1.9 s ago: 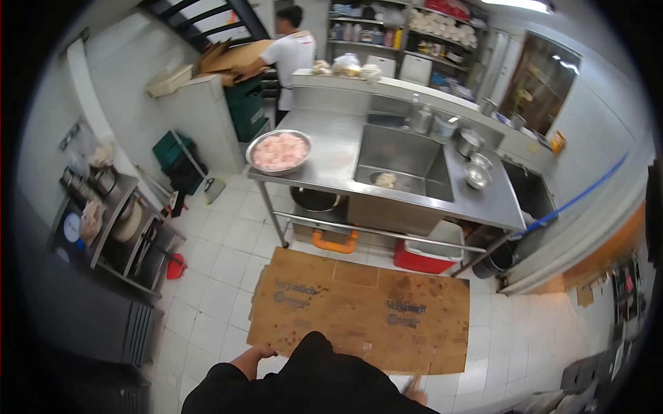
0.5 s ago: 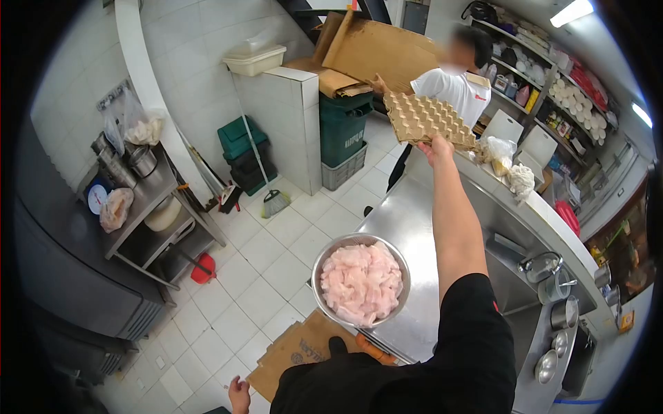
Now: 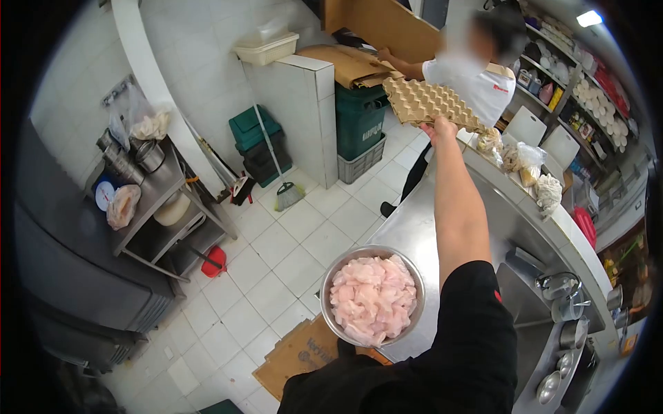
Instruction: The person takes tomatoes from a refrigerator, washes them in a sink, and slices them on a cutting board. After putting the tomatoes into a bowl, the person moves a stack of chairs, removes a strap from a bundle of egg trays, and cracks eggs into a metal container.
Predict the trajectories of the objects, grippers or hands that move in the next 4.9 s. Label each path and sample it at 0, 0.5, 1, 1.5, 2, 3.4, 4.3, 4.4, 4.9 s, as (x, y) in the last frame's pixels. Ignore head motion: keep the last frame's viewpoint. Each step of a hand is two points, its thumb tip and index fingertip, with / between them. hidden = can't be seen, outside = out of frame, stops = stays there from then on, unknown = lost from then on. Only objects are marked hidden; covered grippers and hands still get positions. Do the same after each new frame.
empty cardboard egg tray: (433, 105) (442, 122) (429, 122) (430, 121) (441, 95) hidden hidden hidden hidden
left hand: (274, 413)/(276, 413) (265, 411)/(258, 408) outside outside (273, 405)/(270, 406) outside (190, 275)/(192, 280) (197, 239)/(197, 244) (226, 213)/(222, 216)
right hand: (431, 111)/(433, 108) (439, 118)/(443, 113) (438, 127)/(432, 127) (441, 118)/(437, 117) (435, 111)/(430, 114) (228, 343)/(227, 341) (283, 248)/(286, 253) (285, 244)/(288, 248) (330, 243)/(331, 250)

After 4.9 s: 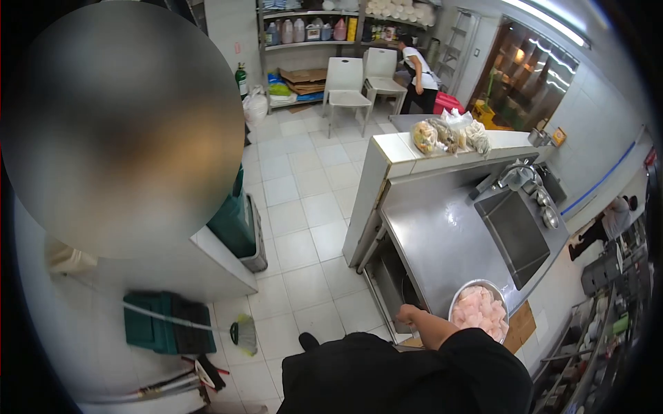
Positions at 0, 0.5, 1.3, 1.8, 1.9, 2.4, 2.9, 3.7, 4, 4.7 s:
single white plastic chair: (346, 89) (346, 89) (346, 89) (346, 89) (346, 89) (346, 89) (346, 89) (346, 86) (347, 85) (314, 94)
left hand: (295, 406)/(295, 410) (243, 259)/(241, 257) (297, 144)/(295, 146) (322, 98)/(321, 97) (327, 101)/(326, 97) (325, 106)/(323, 109) (357, 81)/(356, 83) (365, 60)/(362, 59) (363, 58)/(362, 57) (344, 57)/(342, 57)
right hand: (399, 316)/(401, 318) (363, 291)/(366, 296) (323, 144)/(328, 150) (372, 158)/(373, 163) (368, 147)/(369, 152) (388, 86)/(389, 89) (397, 96)/(398, 100) (413, 89)/(414, 91) (384, 49)/(384, 47) (373, 46)/(374, 48)

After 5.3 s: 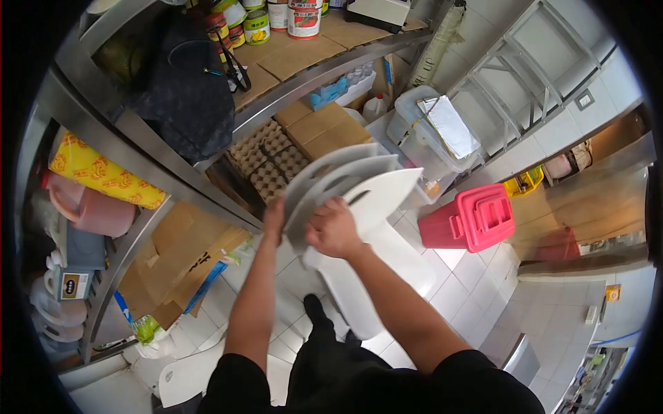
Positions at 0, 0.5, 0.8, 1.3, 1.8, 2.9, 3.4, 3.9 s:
stack of white plastic chairs: (357, 228) (418, 250) (432, 271) stops
bundle of filled egg trays: (269, 160) (269, 160) (269, 160) (287, 154) hidden (292, 191) (306, 309) (315, 355)
black strap: (267, 159) (267, 159) (267, 159) (280, 151) hidden (283, 191) (302, 302) (307, 348)
left hand: (280, 188)/(283, 193) (263, 208)/(255, 190) (147, 157)/(124, 132) (154, 134)/(121, 119) unknown
right hand: (310, 226)/(319, 228) (422, 241)/(427, 241) (311, 170)/(315, 174) (268, 162)/(271, 157) unknown

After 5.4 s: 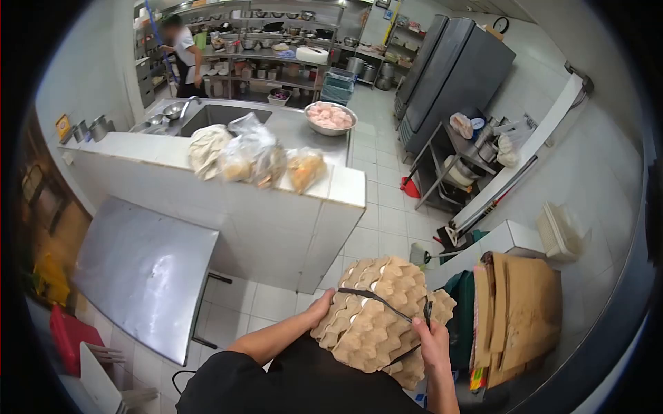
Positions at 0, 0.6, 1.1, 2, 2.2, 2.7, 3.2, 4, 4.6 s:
bundle of filled egg trays: (381, 316) (422, 222) (416, 175) (380, 106) (366, 100) (324, 79) (302, 70) (301, 71) (295, 69)
black strap: (388, 305) (444, 198) (432, 150) (392, 87) (377, 80) (333, 59) (310, 52) (301, 53) (293, 51)
left hand: (332, 289)/(339, 301) (390, 201)/(395, 209) (390, 161)/(392, 170) (363, 96)/(366, 100) (351, 94)/(354, 97) (310, 76)/(313, 80) (289, 66)/(292, 69) (284, 65)/(286, 70) (285, 62)/(285, 68)
right hand: (415, 319)/(415, 329) (460, 205)/(461, 209) (444, 151)/(447, 153) (400, 86)/(402, 88) (385, 78)/(386, 79) (340, 56)/(342, 57) (316, 50)/(317, 52) (302, 49)/(303, 50) (290, 47)/(290, 48)

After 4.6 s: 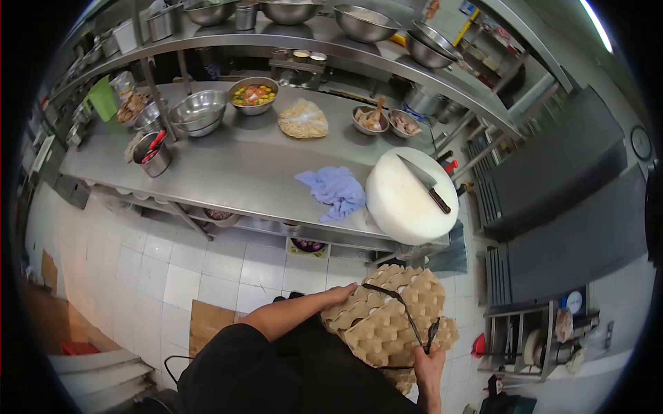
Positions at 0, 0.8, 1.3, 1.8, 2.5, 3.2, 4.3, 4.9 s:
bundle of filled egg trays: (392, 319) (346, 268) (312, 204) (327, 164) stops
black strap: (411, 316) (340, 265) (313, 172) (325, 121) (368, 121) (351, 119) (330, 120) (244, 263)
blue cloth: (334, 190) (301, 178) (215, 167) stops
kitchen knife with dark handle: (425, 183) (425, 183) (425, 183) (425, 183) (421, 183) (380, 147) (356, 130) (425, 177)
left hand: (357, 281)/(355, 293) (296, 183)/(302, 166) (218, 170)/(212, 153) (223, 170)/(212, 152) (353, 133)/(356, 102) (356, 113)/(353, 107) (312, 89)/(314, 73) (206, 249)/(206, 245)
right hand: (416, 345)/(415, 350) (325, 270)/(330, 280) (312, 165)/(317, 175) (324, 116)/(335, 119) (436, 201)/(442, 192) (416, 146)/(405, 134) (394, 125)/(387, 117) (433, 184)/(435, 173)

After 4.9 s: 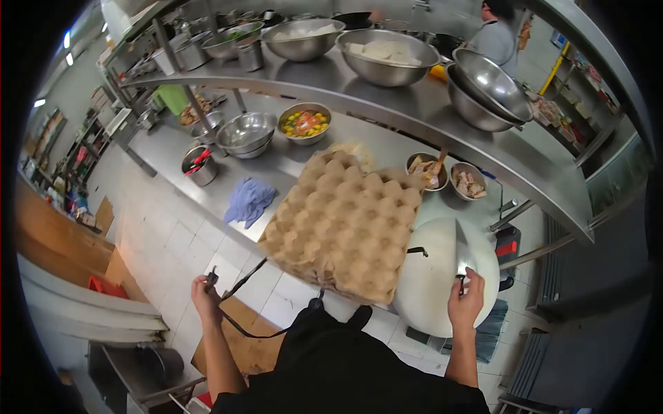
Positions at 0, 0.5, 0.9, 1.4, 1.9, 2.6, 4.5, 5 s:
black strap: (230, 300) (236, 393) (275, 411) (547, 385) (552, 272) hidden hidden hidden
left hand: (202, 278)/(204, 275) (206, 392)/(203, 385) (210, 397)/(211, 397) (404, 387)/(396, 379) (361, 402)/(352, 398) (325, 286)/(296, 268) (298, 268)/(291, 260) (389, 367)/(390, 362)
right hand: (456, 283)/(464, 269) (278, 370)/(260, 350) (322, 403)/(313, 398) (587, 346)/(585, 348) (595, 238)/(592, 240) (451, 363)/(455, 357) (426, 396)/(424, 396) outside

